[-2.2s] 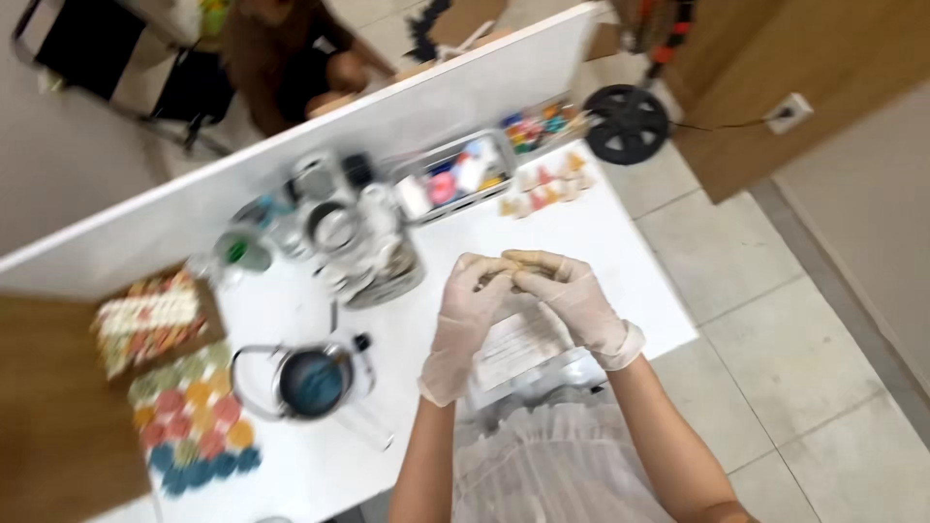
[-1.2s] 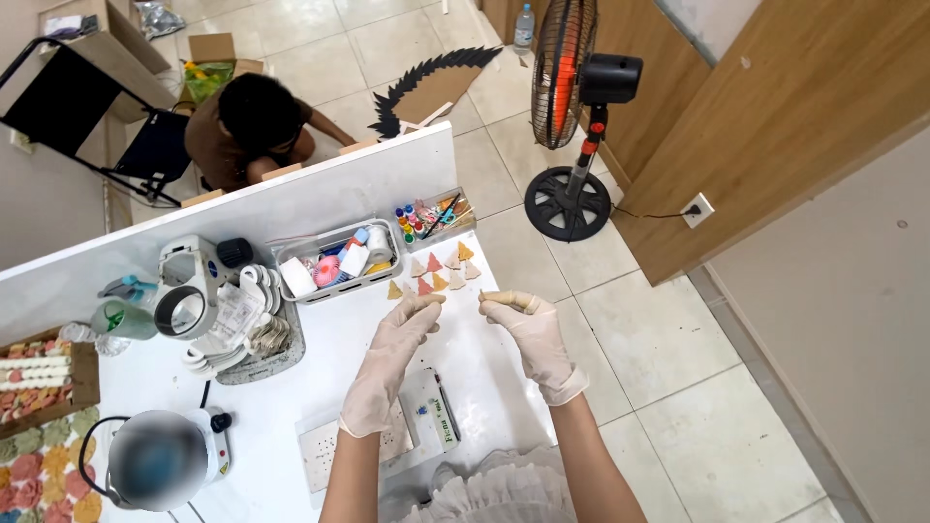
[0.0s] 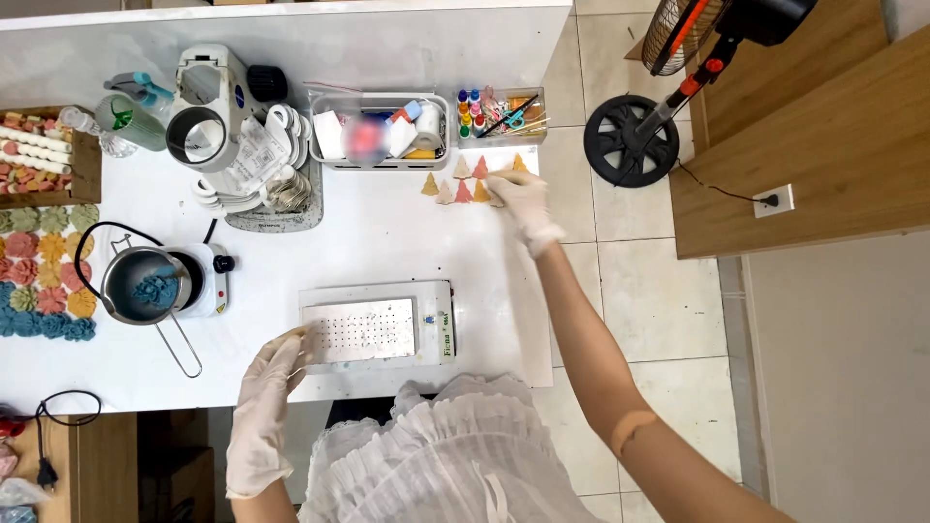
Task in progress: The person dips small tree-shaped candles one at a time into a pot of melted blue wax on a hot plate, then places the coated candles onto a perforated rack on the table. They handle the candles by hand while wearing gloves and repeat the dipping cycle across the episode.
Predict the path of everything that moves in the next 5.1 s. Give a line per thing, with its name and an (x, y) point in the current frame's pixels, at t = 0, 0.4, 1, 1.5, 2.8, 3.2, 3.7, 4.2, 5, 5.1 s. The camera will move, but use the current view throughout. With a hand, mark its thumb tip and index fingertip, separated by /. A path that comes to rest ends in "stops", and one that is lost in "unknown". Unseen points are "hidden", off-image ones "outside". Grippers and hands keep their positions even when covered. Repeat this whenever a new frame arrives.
left hand: (296, 343)/(302, 338) (258, 351)/(265, 345) (277, 327)/(286, 322) (284, 313)/(294, 311) (265, 297)/(275, 291) (302, 297)/(300, 287) (374, 339)/(349, 286) (418, 367)/(402, 284) (427, 354)/(412, 284) (429, 353)/(414, 285)
right hand: (489, 180)/(487, 178) (415, 146)/(413, 131) (406, 172)/(414, 163) (542, 119)/(567, 115) (563, 174)/(572, 161) (434, 245)/(436, 209) (367, 285)/(377, 257) (381, 297)/(398, 282) (396, 293)/(414, 276) (396, 294)/(416, 275)

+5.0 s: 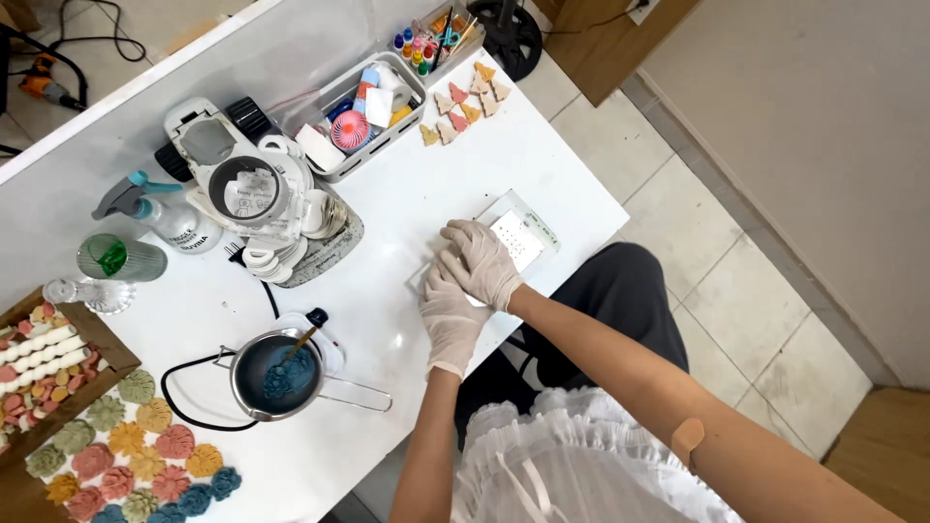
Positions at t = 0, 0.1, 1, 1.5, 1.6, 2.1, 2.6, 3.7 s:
left hand: (497, 293)/(443, 250) (497, 291)/(443, 251) (485, 293)/(462, 235) (468, 168)/(461, 176) (470, 172)/(462, 169) (472, 192)/(464, 189) stops
right hand: (444, 257)/(446, 235) (446, 257)/(448, 232) (444, 232)/(446, 210) (467, 202)/(467, 184) (488, 182)/(484, 169) (488, 56)/(487, 54) (428, 59)/(431, 53) (434, 48)/(442, 41)

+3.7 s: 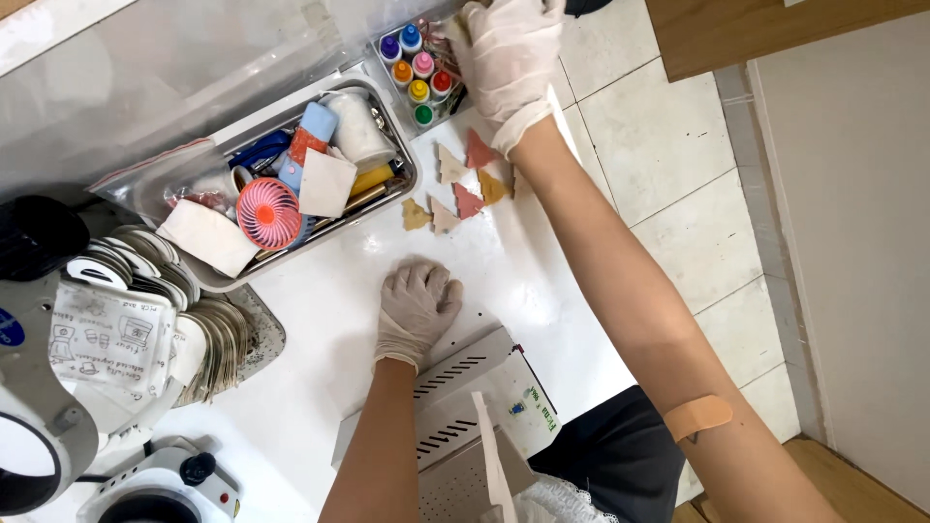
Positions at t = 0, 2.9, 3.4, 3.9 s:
right hand: (443, 30)/(461, 16) (423, 45)/(453, 44) unknown

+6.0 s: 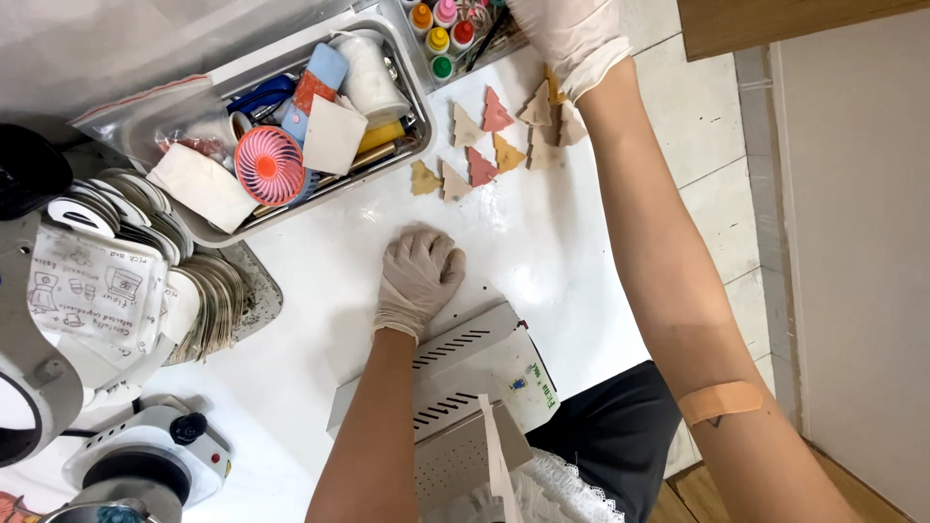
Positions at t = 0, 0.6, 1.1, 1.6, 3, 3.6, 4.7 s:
small thin scraper tool: hidden hidden hidden hidden hidden (616, 393) (570, 451)
left hand: (456, 254)/(447, 245) (455, 257)/(446, 249) (455, 257)/(446, 250) (454, 257)/(444, 248) (453, 255)/(445, 245) (466, 260)/(457, 246) (401, 518)/(400, 487)

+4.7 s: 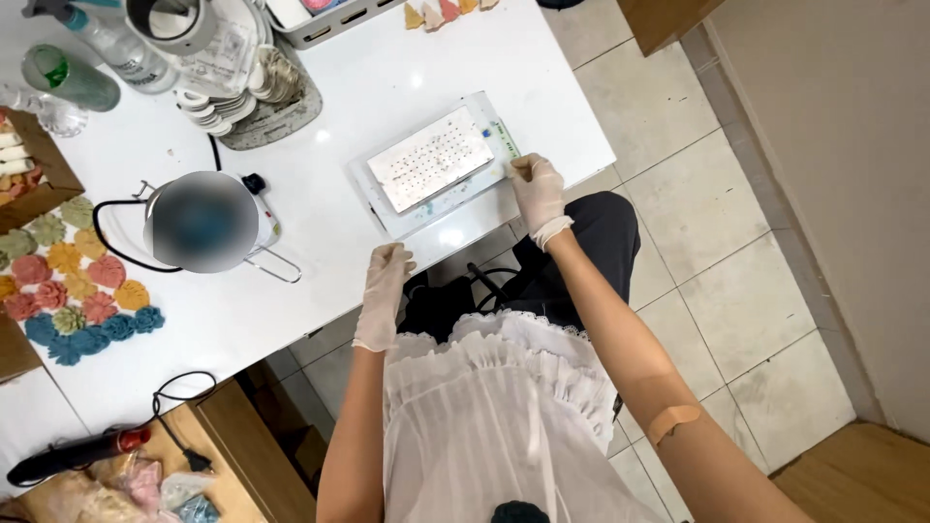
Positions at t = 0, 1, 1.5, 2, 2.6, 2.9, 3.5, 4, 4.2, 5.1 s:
steel melting pot with blue wax: (201, 221) (223, 253) (298, 330) (294, 330) (304, 302) (313, 285) (312, 226) (321, 226) stops
small thin scraper tool: (510, 166) (506, 181) (414, 251) (388, 257) (313, 299) (336, 273) (517, 179) (508, 172) (506, 177) (522, 173)
left hand: (398, 250)/(399, 247) (222, 316)/(275, 324) (293, 379)/(338, 390) (296, 378)/(341, 387) (308, 346)/(345, 362) (316, 329)/(353, 347) (314, 270)/(345, 275) (444, 274)/(457, 268) (469, 195)/(496, 206) (463, 196)/(496, 195)
right hand: (508, 167)/(516, 164) (505, 186)/(511, 181) (414, 261)/(411, 250) (386, 263)/(389, 259) (316, 300)/(316, 288) (341, 277)/(335, 270) (517, 179)/(519, 174) (507, 174)/(510, 174) (503, 179)/(507, 179) (518, 175)/(523, 173)

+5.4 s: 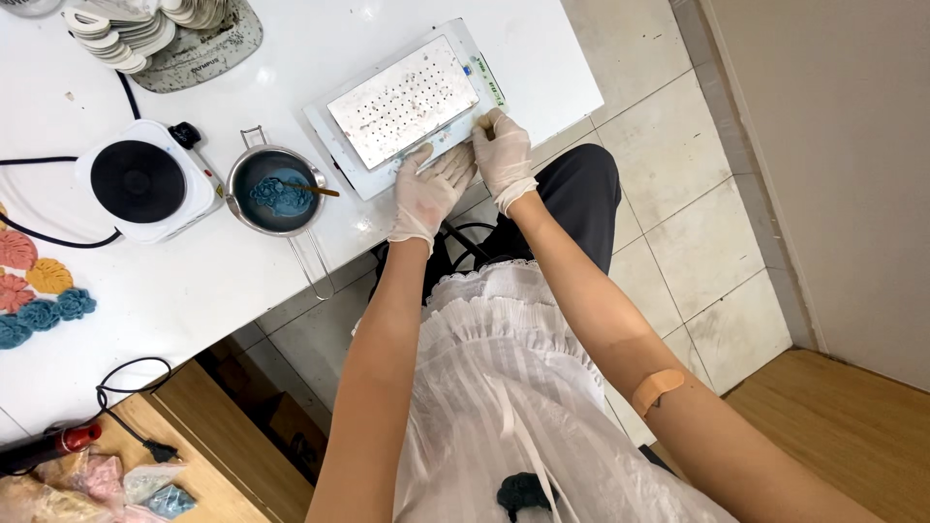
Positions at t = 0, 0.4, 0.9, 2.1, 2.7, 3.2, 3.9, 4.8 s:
small thin scraper tool: (477, 125) (470, 128) (451, 141) (468, 127) (484, 127) (461, 131) (429, 147) (446, 129)
left hand: (426, 148)/(458, 147) (424, 147)/(458, 144) (425, 149)/(452, 144) (430, 142)/(467, 140) (431, 140)/(467, 139) (420, 145)/(459, 144) (409, 150)/(438, 147) (383, 158)/(424, 156)
right hand: (475, 126)/(478, 127) (469, 125)/(477, 129) (454, 139)/(458, 138) (469, 128)/(470, 123) (484, 124)/(490, 126) (462, 134)/(468, 134) (429, 143)/(437, 144) (445, 129)/(452, 130)

